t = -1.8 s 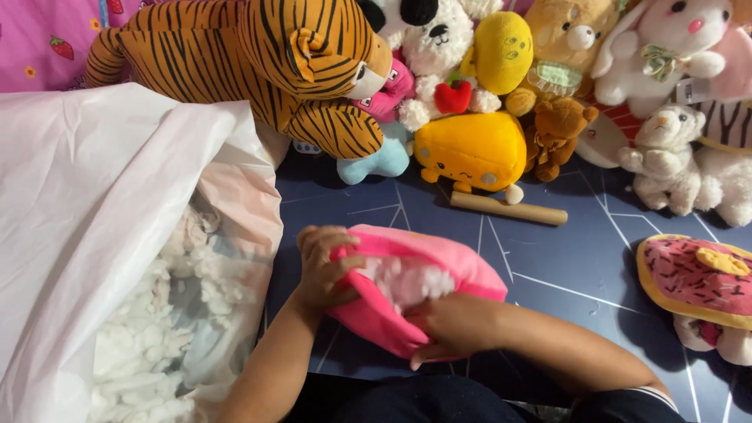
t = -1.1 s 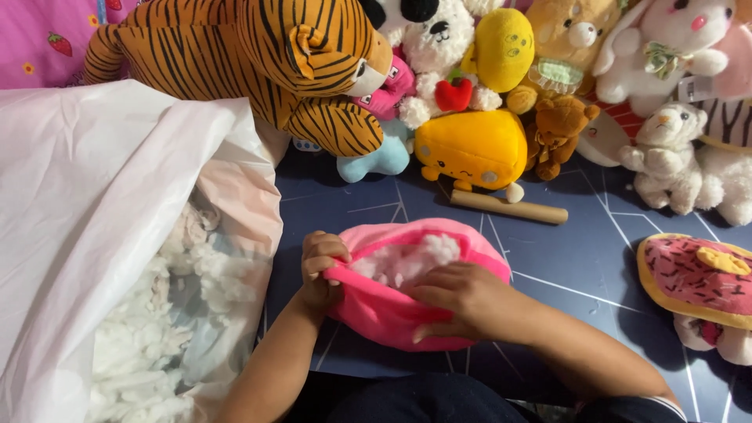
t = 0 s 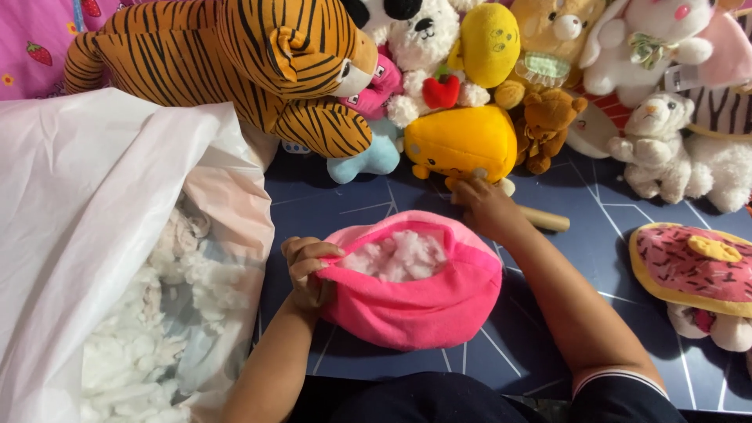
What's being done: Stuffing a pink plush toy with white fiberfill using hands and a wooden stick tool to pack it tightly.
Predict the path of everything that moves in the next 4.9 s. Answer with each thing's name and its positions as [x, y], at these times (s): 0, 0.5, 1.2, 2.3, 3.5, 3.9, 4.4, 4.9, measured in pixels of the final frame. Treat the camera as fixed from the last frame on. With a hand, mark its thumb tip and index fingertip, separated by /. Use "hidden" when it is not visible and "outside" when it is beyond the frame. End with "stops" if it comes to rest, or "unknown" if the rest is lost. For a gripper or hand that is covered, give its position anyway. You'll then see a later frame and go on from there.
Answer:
pink plush toy shell: [409, 282] [409, 282] [417, 288] [405, 294] [411, 294] [408, 295] [417, 298] [430, 305]
brown stuffing stick: [517, 214] [483, 241] [503, 263] [463, 262] [440, 271] [445, 262] [483, 252] [530, 260]
left hand: [334, 275]/[327, 265] [340, 282]/[323, 271] [347, 258]/[344, 249] [338, 272]/[327, 264] [343, 285]/[332, 281] [340, 283]/[329, 281] [336, 283]/[327, 275] [359, 283]/[337, 281]
right hand: [468, 212]/[455, 185] [499, 236]/[536, 221] [536, 294]/[541, 246] [448, 279]/[451, 273] [427, 287]/[409, 277] [428, 280]/[421, 270] [468, 269]/[463, 271] [538, 270]/[549, 237]

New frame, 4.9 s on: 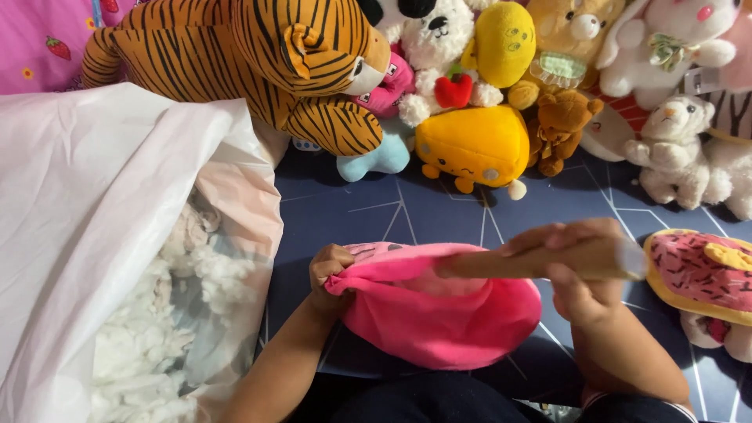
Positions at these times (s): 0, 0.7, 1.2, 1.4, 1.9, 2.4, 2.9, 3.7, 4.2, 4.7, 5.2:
pink plush toy shell: [437, 305] [414, 300] [411, 298] [420, 301] [416, 301] [411, 301] [410, 299] [413, 299] [410, 297] [408, 290] [415, 278]
brown stuffing stick: [541, 262] [419, 276] [439, 266] [515, 286] [506, 282] [470, 285] [465, 277] [481, 266] [486, 275] [465, 274] [441, 272]
left hand: [367, 282]/[344, 279] [353, 285]/[334, 276] [346, 294]/[325, 284] [348, 298]/[326, 285] [344, 300]/[324, 287] [345, 302]/[321, 291] [343, 311]/[320, 295] [339, 303]/[319, 289] [340, 297]/[319, 284] [355, 312]/[334, 239] [346, 188]/[347, 186]
right hand: [549, 273]/[561, 239] [410, 297]/[397, 287] [429, 280]/[423, 280] [531, 296]/[517, 272] [497, 290]/[498, 285] [489, 303]/[455, 287] [470, 290]/[447, 286] [466, 271]/[457, 264] [488, 288]/[474, 265] [464, 288]/[452, 264] [424, 286]/[416, 273]

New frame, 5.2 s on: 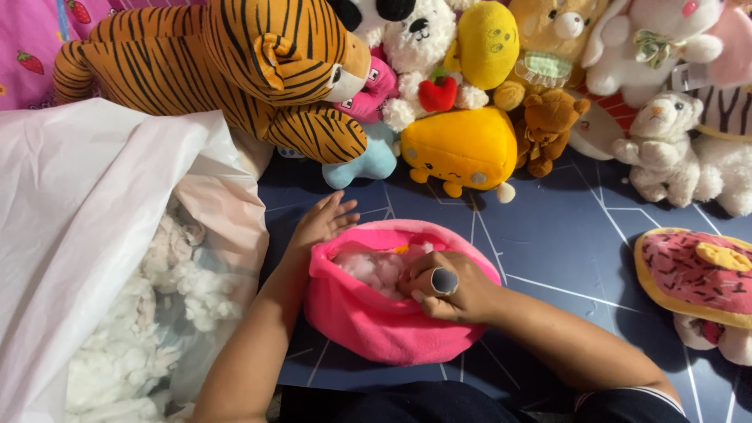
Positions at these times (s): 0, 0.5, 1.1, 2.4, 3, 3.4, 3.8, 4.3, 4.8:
brown stuffing stick: [430, 282] [435, 279] [432, 279] [433, 281] [437, 283] [436, 283] [435, 284] [435, 283] [473, 277]
left hand: [336, 196]/[338, 194] [334, 151]/[356, 162] [331, 159]/[345, 172] [378, 166]/[379, 159] [365, 108]/[340, 119] [350, 105]/[341, 118] [353, 102]/[334, 110] [305, 236]/[317, 187] [331, 308]/[312, 237]
right hand: [413, 298]/[406, 284] [417, 292]/[408, 285] [415, 292]/[406, 284] [416, 292]/[406, 285] [418, 296]/[412, 285] [418, 295]/[412, 285] [417, 295]/[411, 284] [416, 294]/[410, 283] [480, 300]/[478, 266]

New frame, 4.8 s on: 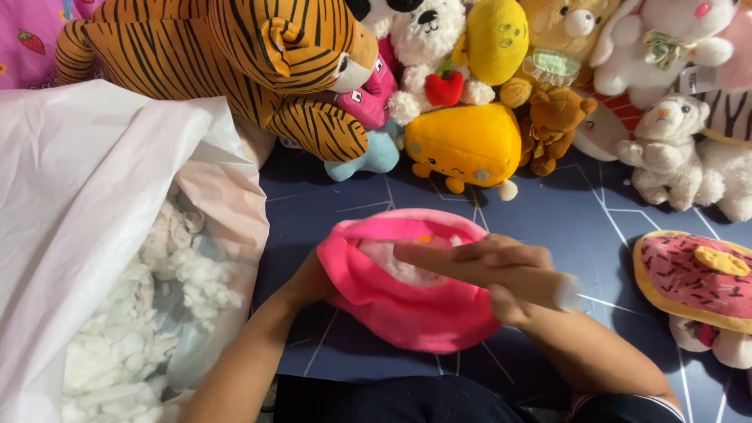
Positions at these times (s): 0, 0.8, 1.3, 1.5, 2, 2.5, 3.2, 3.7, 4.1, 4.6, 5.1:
pink plush toy shell: [411, 282] [406, 277] [410, 267] [417, 270] [420, 271] [411, 272] [401, 261] [412, 266] [409, 265] [407, 257] [405, 252]
brown stuffing stick: [484, 273] [493, 263] [486, 270] [415, 279] [428, 292] [471, 267] [472, 240] [451, 289] [455, 286] [472, 284] [421, 283]
left hand: [335, 299]/[319, 227] [351, 267]/[340, 267] [360, 265]/[349, 262] [366, 260]/[366, 274] [366, 262]/[354, 277] [352, 275]/[340, 281] [345, 259]/[344, 252] [372, 278]/[359, 262] [362, 272]/[347, 273] [350, 265]/[342, 277] [366, 267]/[346, 265]
right hand: [491, 296]/[489, 262] [483, 263]/[483, 245] [488, 279]/[477, 244] [408, 292]/[394, 279] [424, 305]/[416, 280] [454, 279]/[445, 267] [455, 252]/[438, 242] [446, 303]/[442, 274] [446, 295]/[439, 270] [445, 291]/[458, 266] [408, 294]/[389, 284]

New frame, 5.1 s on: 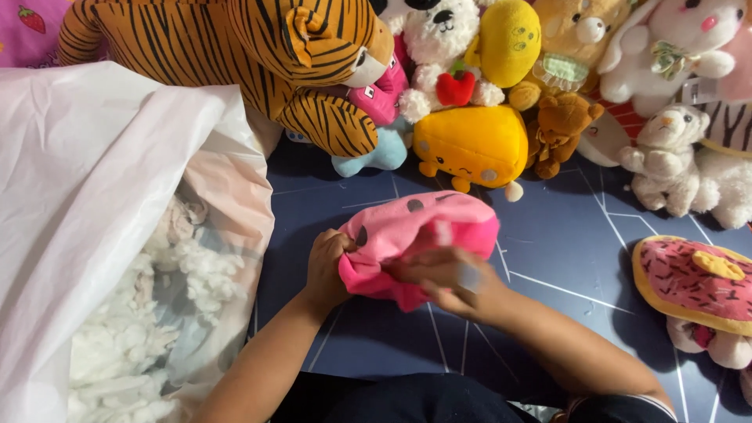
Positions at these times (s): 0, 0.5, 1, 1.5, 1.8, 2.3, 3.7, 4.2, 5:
pink plush toy shell: [416, 244] [420, 244] [411, 244] [407, 243] [399, 237] [400, 232] [411, 244] [413, 234] [401, 231]
brown stuffing stick: [432, 274] [415, 270] [440, 246] [560, 271] [501, 244] [494, 222] [548, 273] [526, 285] [508, 279]
left hand: [375, 259]/[355, 256] [384, 272]/[361, 247] [379, 261]/[343, 241] [347, 252]/[340, 230] [320, 238]/[337, 224] [324, 244]/[343, 248] [330, 251]/[348, 250] [358, 215]/[343, 182] [329, 237]/[346, 247]
right hand: [420, 285]/[400, 275] [400, 280]/[396, 280] [426, 254]/[415, 242] [546, 284]/[561, 259] [459, 247]/[440, 231] [450, 216]/[446, 205] [483, 275]/[488, 260] [455, 277]/[460, 216] [450, 263]/[455, 232]

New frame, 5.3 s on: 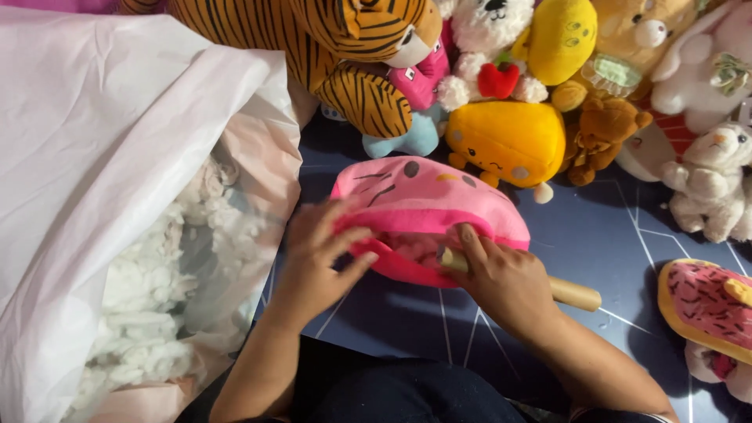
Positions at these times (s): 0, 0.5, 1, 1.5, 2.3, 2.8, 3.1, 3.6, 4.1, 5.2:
small white fiberfill clump: [235, 223] [236, 219] [263, 229] [411, 235] hidden hidden hidden hidden hidden hidden
large white fiberfill clump: hidden hidden hidden hidden hidden hidden [141, 285] [138, 269] [212, 217] [255, 188]
left hand: [377, 256]/[371, 234] [269, 224]/[238, 204] [251, 225]/[249, 214] [417, 246]/[428, 243] [250, 249]/[235, 225] [199, 277]/[171, 286] [188, 293]/[103, 352] [161, 246]/[79, 294] [226, 242]/[174, 226] [264, 223]/[247, 186]
right hand: [450, 267]/[464, 228] [452, 266]/[466, 226] [458, 264]/[466, 220] [466, 268]/[472, 219] [457, 260]/[466, 199] [457, 260]/[466, 199] [458, 261]/[462, 200] [459, 264]/[462, 201] [458, 267]/[457, 204] [457, 271]/[443, 206]

